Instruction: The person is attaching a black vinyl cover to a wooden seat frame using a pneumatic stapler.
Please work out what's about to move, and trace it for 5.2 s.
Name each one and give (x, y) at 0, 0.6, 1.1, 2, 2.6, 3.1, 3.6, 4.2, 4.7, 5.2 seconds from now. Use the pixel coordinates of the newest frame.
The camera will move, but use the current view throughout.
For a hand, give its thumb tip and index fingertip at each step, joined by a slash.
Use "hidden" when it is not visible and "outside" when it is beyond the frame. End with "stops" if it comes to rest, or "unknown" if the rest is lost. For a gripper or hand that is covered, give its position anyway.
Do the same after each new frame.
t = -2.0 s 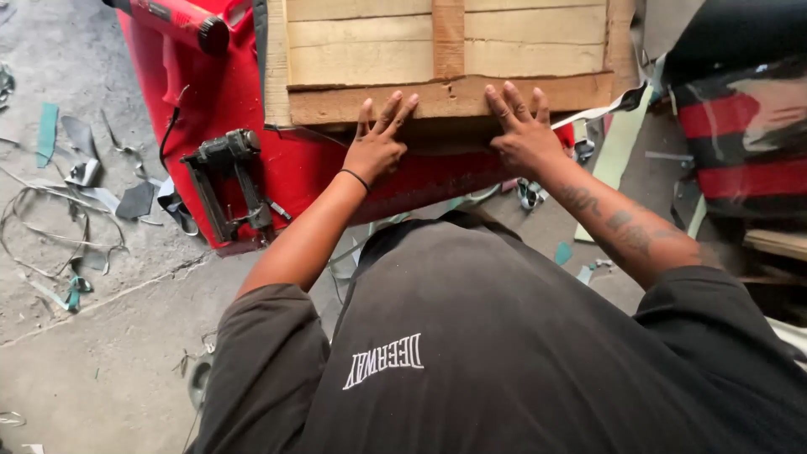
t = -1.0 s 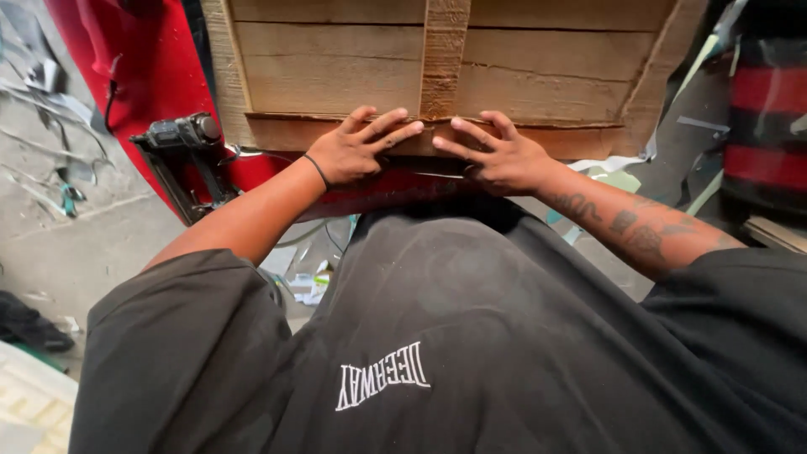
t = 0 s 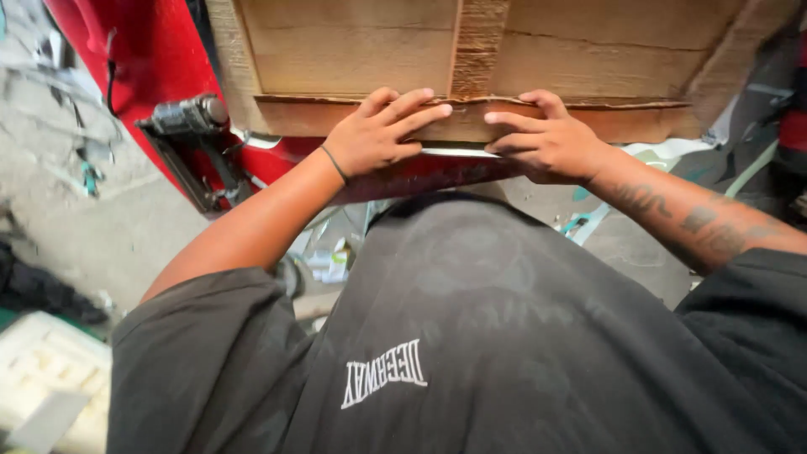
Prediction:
wooden seat frame with black vinyl cover: (477, 48) (478, 15) (474, 18) outside outside outside outside outside outside outside
pneumatic stapler: (195, 149) (195, 149) (195, 149) (195, 149) (195, 149) (195, 149) (195, 149) (195, 149) (195, 149) (255, 164)
left hand: (423, 141)/(416, 146) (415, 158)/(406, 154) (409, 142)/(421, 123) outside (395, 104)/(394, 74) (425, 52)/(401, 47) (424, 57)/(397, 51) (400, 44)/(389, 42) (266, 156)/(203, 163) (287, 169)/(282, 170)
right hand: (496, 156)/(499, 156) (513, 156)/(513, 162) (510, 155)/(487, 129) outside (487, 86)/(486, 95) (472, 80)/(503, 74) (461, 88)/(495, 82) (465, 80)/(452, 86) (476, 57)/(432, 70) (478, 63)/(436, 67)

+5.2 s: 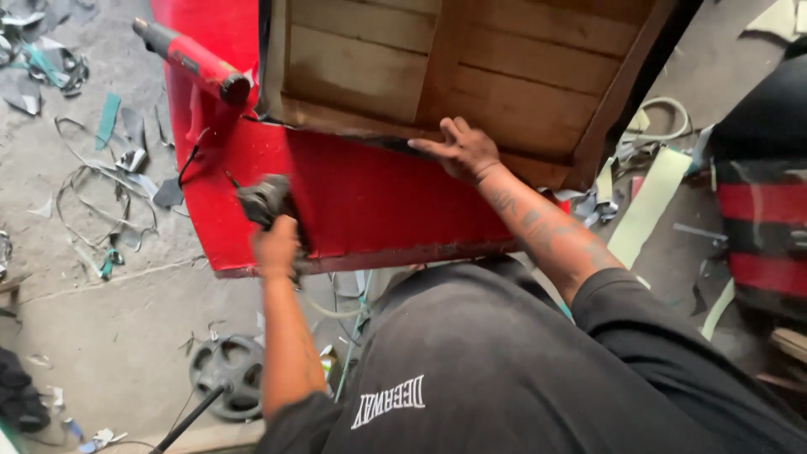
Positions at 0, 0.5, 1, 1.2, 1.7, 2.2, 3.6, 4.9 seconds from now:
wooden seat frame with black vinyl cover: (451, 57) (444, 69) (446, 72) (445, 71) (450, 70) (453, 68) (446, 35) (498, 106)
pneumatic stapler: (269, 212) (364, 178) (384, 181) (397, 185) (422, 190) (305, 212) (235, 217) (235, 217)
left hand: (293, 222)/(289, 225) (379, 203)/(375, 205) (395, 208)/(388, 213) (405, 213)/(398, 220) (429, 217)/(420, 226) (327, 235)/(312, 226) (339, 208)/(322, 183) (400, 190)/(399, 200)
right hand: (442, 147)/(412, 145) (445, 145)/(414, 141) (443, 137)/(427, 130) (445, 133)/(432, 127) (463, 123)/(447, 109) (474, 110)/(460, 100) (569, 104)/(584, 95) (419, 151)/(435, 123)

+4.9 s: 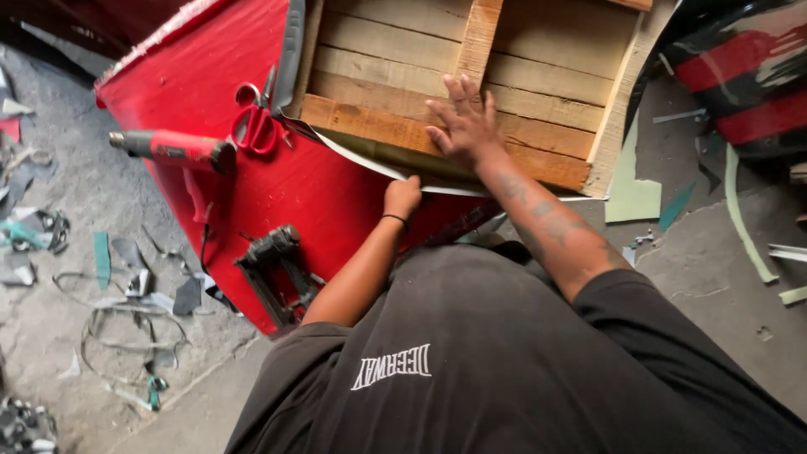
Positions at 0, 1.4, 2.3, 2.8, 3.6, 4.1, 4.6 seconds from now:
wooden seat frame with black vinyl cover: (472, 66) (468, 63) (469, 88) (465, 87) (464, 77) (473, 54) (471, 78)
left hand: (413, 183)/(415, 195) (421, 192)/(421, 197) (431, 218)/(432, 193) (432, 146)/(428, 148) (422, 136)/(430, 149) (393, 143)/(404, 135) (390, 167)/(390, 165)
right hand: (423, 129)/(425, 103) (441, 92)/(473, 64) (435, 120)/(457, 83) (436, 103)/(465, 69) (454, 155)/(473, 158) (464, 148)/(479, 151) (457, 168)/(473, 173)

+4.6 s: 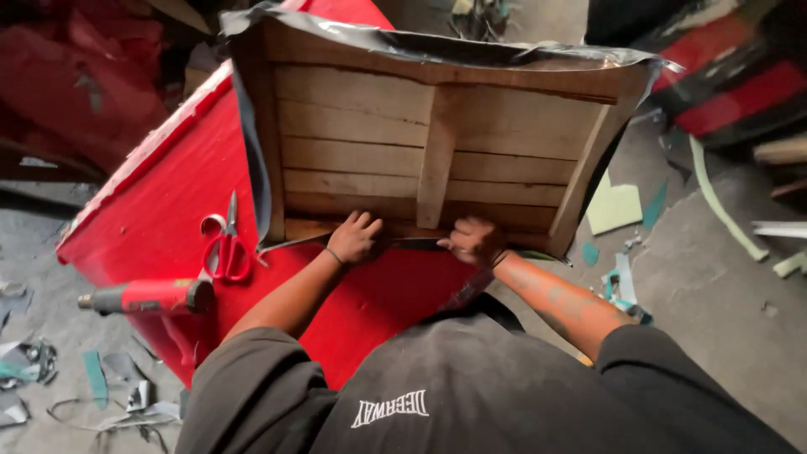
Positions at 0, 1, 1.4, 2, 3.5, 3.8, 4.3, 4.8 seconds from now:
wooden seat frame with black vinyl cover: (439, 145) (442, 106) (440, 117) (438, 129) (440, 128) (445, 127) (445, 127) (433, 117)
pneumatic stapler: (277, 384) (277, 384) hidden hidden (384, 263) (398, 262) (436, 263) (465, 261)
left hand: (375, 243)/(374, 240) (405, 194)/(398, 187) (394, 213)/(396, 209) (388, 218)/(394, 211) (396, 284)/(390, 296) (410, 288)/(408, 293) (443, 287)/(444, 297) (468, 283)/(472, 288)
right hand: (445, 243)/(462, 245) (462, 205)/(482, 195) (441, 220)/(465, 217) (434, 219)/(462, 222) (437, 217)/(460, 221) (444, 211)/(455, 212) (459, 193)/(452, 189) (478, 158)/(478, 149)

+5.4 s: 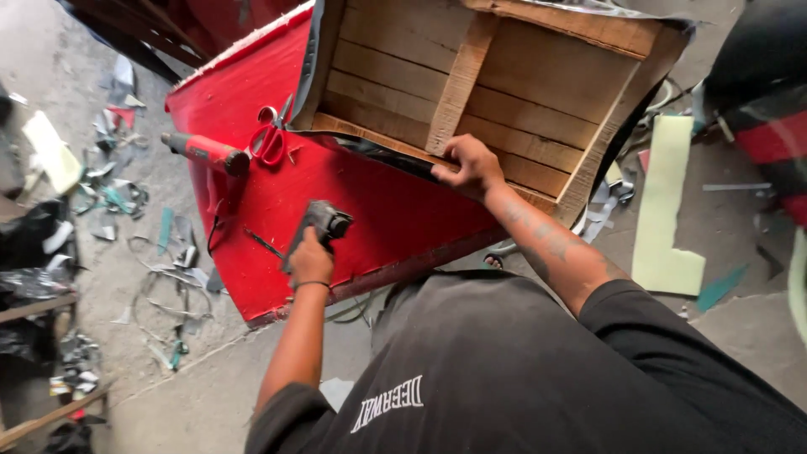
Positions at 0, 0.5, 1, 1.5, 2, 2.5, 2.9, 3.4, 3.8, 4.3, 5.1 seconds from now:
wooden seat frame with black vinyl cover: (467, 86) (480, 95) (475, 93) (464, 92) (460, 103) (381, 103) (367, 100) (368, 98) (375, 93) (379, 95) (453, 68)
pneumatic stapler: (318, 231) (304, 236) (283, 239) stops
left hand: (321, 246)/(315, 229) (307, 202)/(306, 217) (349, 195)/(341, 198) (344, 203)/(343, 212) (366, 212)/(364, 210) (340, 194)/(345, 182) (354, 156)/(361, 140) (344, 178)/(348, 143) (348, 165)/(354, 146) (352, 168)/(363, 151) (329, 234)/(306, 220)
right hand: (437, 169)/(451, 148) (470, 197)/(468, 141) (363, 131)/(365, 109) (335, 137)/(355, 114) (329, 186)/(360, 183) (342, 163)/(351, 172) (319, 166)/(325, 174) (372, 163)/(373, 170) (367, 164)/(368, 170) (360, 169)/(358, 174) (495, 120)/(491, 121)

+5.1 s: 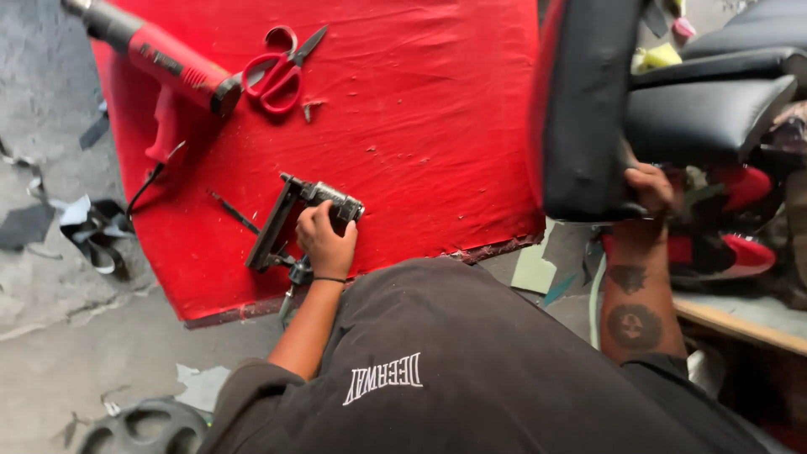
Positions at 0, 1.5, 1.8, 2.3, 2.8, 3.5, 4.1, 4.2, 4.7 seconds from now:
wooden seat frame with black vinyl cover: (593, 107) (560, 135) (560, 137) (561, 135) (558, 138) (588, 135) (595, 130) (589, 129) (594, 239)
pneumatic stapler: (303, 224) (391, 205) (391, 202) (383, 196) (376, 215) (302, 226) stops
left hand: (351, 224)/(326, 203) (398, 224)/(386, 207) (408, 223)/(392, 206) (404, 214)/(383, 209) (397, 237)/(378, 229) (338, 241)/(314, 220) (433, 215)/(434, 205) (431, 210)/(431, 204) (491, 140)/(469, 129)
right hand: (624, 174)/(615, 173) (420, 216)/(428, 211) (427, 215)/(434, 210) (430, 210)/(435, 206) (429, 206)/(435, 202) (449, 239)/(442, 214) (523, 222)/(522, 181) (525, 215)/(525, 184) (579, 237)/(566, 188)

